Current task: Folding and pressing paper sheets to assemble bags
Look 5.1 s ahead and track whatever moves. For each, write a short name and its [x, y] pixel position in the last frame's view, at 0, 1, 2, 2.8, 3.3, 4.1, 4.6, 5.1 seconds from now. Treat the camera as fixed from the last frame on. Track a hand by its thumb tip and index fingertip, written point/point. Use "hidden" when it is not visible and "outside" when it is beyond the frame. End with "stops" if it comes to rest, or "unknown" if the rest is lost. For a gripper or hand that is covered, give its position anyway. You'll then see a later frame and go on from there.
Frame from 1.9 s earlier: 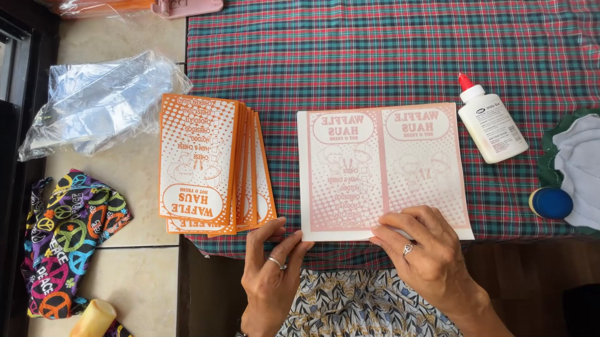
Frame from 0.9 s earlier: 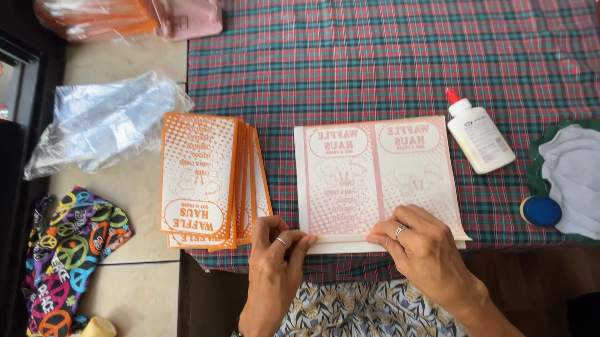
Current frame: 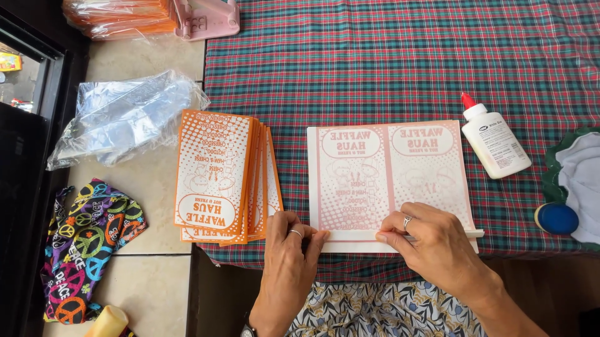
small round blue tin: [557, 218] [557, 218] [557, 218] [557, 218] [557, 218] [556, 213] [440, 237] [456, 232]
left hand: [324, 233]/[313, 234] [348, 264]/[353, 234] [385, 278]/[403, 234] [351, 250]/[405, 230] [349, 241]/[410, 232] [350, 250]/[403, 230] [358, 252]/[401, 229] [356, 254]/[402, 229]
right hand: [379, 234]/[385, 231] [397, 237]/[407, 235] [429, 237]/[433, 233] [454, 235]/[461, 234] [455, 233]/[460, 229] [536, 211]/[562, 202] [421, 250]/[427, 235] [442, 243]/[443, 235]

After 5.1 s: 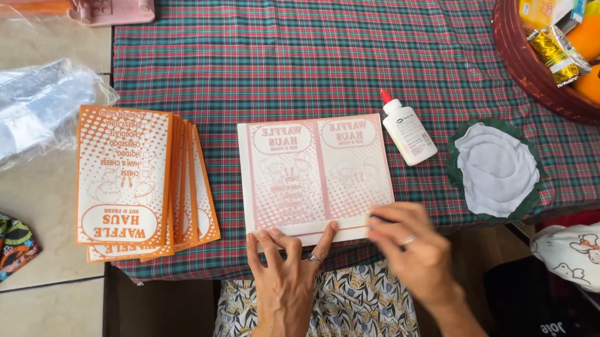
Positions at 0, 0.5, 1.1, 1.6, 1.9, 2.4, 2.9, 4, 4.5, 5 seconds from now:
Waffle Haus printed paper sheet: [319, 176] [319, 177] [316, 177] [318, 178] [317, 178] [320, 174] [319, 178] [325, 173] [330, 177] [340, 174]
small round blue tin: [381, 220] [366, 225] [293, 236] [399, 223] [308, 234] [323, 231] [291, 234] hidden hidden [234, 235]
left hand: [293, 252]/[334, 222] [312, 256]/[305, 235] [321, 268]/[301, 234] [327, 266]/[317, 230] [334, 280]/[299, 231] [332, 274]/[292, 228] [313, 258]/[298, 232] [239, 233]/[243, 220] [260, 240]/[269, 229] [291, 243]/[288, 240]
right hand: [369, 232]/[369, 224] [359, 236]/[361, 224] [291, 239]/[285, 221] [387, 237]/[402, 208] [295, 244]/[295, 219] [313, 251]/[322, 207] [320, 246]/[319, 229] [327, 242]/[323, 229] [330, 242]/[326, 231] [339, 222]/[330, 229]

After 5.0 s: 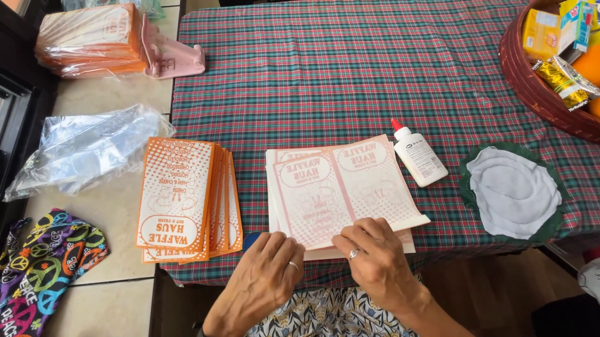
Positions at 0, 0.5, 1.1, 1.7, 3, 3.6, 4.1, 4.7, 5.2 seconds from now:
Waffle Haus printed paper sheet: [345, 192] [325, 200] [322, 187] [323, 186] [323, 182] [326, 181] [329, 182] stops
left hand: [301, 252]/[298, 250] [313, 269]/[321, 254] [340, 251]/[345, 243] [369, 235]/[358, 243] [369, 231]/[358, 227] [368, 233]/[358, 223] [319, 241]/[306, 245] [303, 241]/[290, 244] [300, 241]/[291, 246]
right hand: [345, 236]/[337, 241] [371, 232]/[367, 227] [381, 243]/[379, 238] [381, 241]/[382, 236] [382, 236]/[390, 238] [398, 257]/[385, 254] [371, 264]/[364, 243] stops

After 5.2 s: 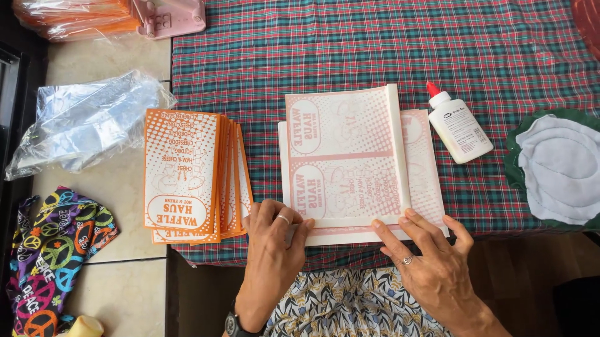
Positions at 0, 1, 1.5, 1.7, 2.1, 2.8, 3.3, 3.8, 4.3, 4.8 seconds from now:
small round blue tin: hidden hidden hidden hidden hidden hidden hidden [256, 234] [265, 245] [302, 234]
left hand: [310, 222]/[300, 227] [290, 233]/[315, 225] [315, 222]/[306, 222] [297, 221]/[301, 216] [313, 223]/[298, 217] [294, 223]/[299, 221] [287, 232]/[307, 230] [257, 237]/[266, 238] [276, 255]/[271, 227] [302, 242]/[316, 222]
right hand: [384, 244]/[377, 225] [384, 248]/[377, 224] [382, 248]/[376, 223] [382, 250]/[377, 224] [379, 250]/[374, 224] [383, 245]/[376, 225] [377, 245]/[364, 228] stops

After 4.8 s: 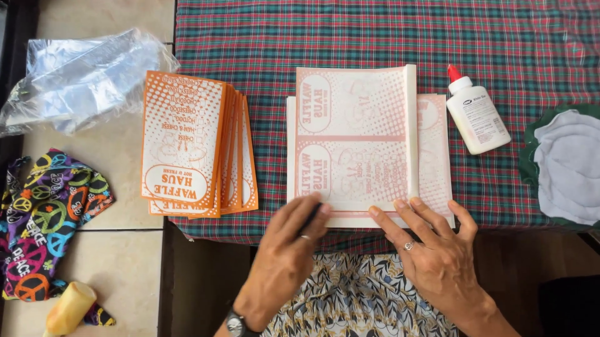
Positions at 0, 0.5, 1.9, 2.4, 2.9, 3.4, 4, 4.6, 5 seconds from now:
Waffle Haus printed paper sheet: [356, 139] [353, 143] [350, 138] [352, 142] [339, 152] [340, 161] [363, 209] [360, 262] [367, 259]
small round blue tin: [311, 216] [347, 221] [391, 214] [414, 222] [411, 200] [449, 78] [492, 182] stops
left hand: [311, 225]/[328, 205] [355, 223]/[368, 204] [372, 237]/[358, 207] [372, 241]/[359, 210] [385, 241]/[393, 221] [392, 238]/[395, 233] [438, 317]/[425, 293] [384, 228]/[389, 198] [381, 223]/[385, 218]
right hand: [394, 232]/[375, 212] [439, 239]/[410, 208] [378, 223]/[385, 211] [395, 223]/[403, 216] [390, 203]/[404, 196] [423, 79]/[445, 81] [435, 196]/[430, 191] [401, 250]/[394, 234] [416, 260]/[406, 229]

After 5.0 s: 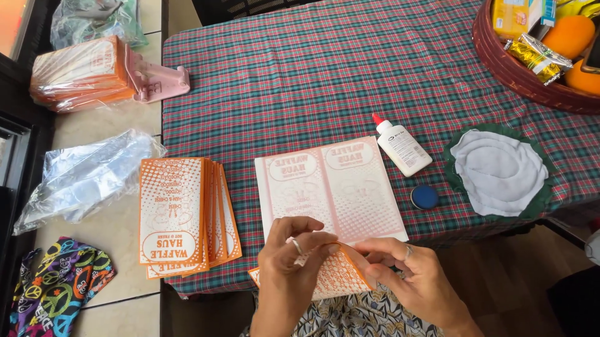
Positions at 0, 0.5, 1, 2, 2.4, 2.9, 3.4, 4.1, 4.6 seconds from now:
Waffle Haus printed paper sheet: [330, 275] [327, 283] [327, 283] [332, 191] [329, 196] stops
small round blue tin: [424, 198] [424, 198] [424, 198] [424, 198] [424, 198] [424, 198] [424, 198] [424, 198] [408, 203]
left hand: [335, 243]/[335, 238] [318, 243]/[316, 245] [325, 259]/[319, 250] [308, 250]/[316, 237] [316, 256]/[321, 240] [317, 247]/[321, 241] stops
right hand: [369, 269]/[359, 246] [382, 283]/[375, 278] [384, 280]/[378, 278] [359, 236]/[359, 232] [368, 241]/[356, 234] [369, 241]/[354, 235] [369, 240]/[354, 236] [366, 241]/[353, 234] [401, 214]/[406, 198]

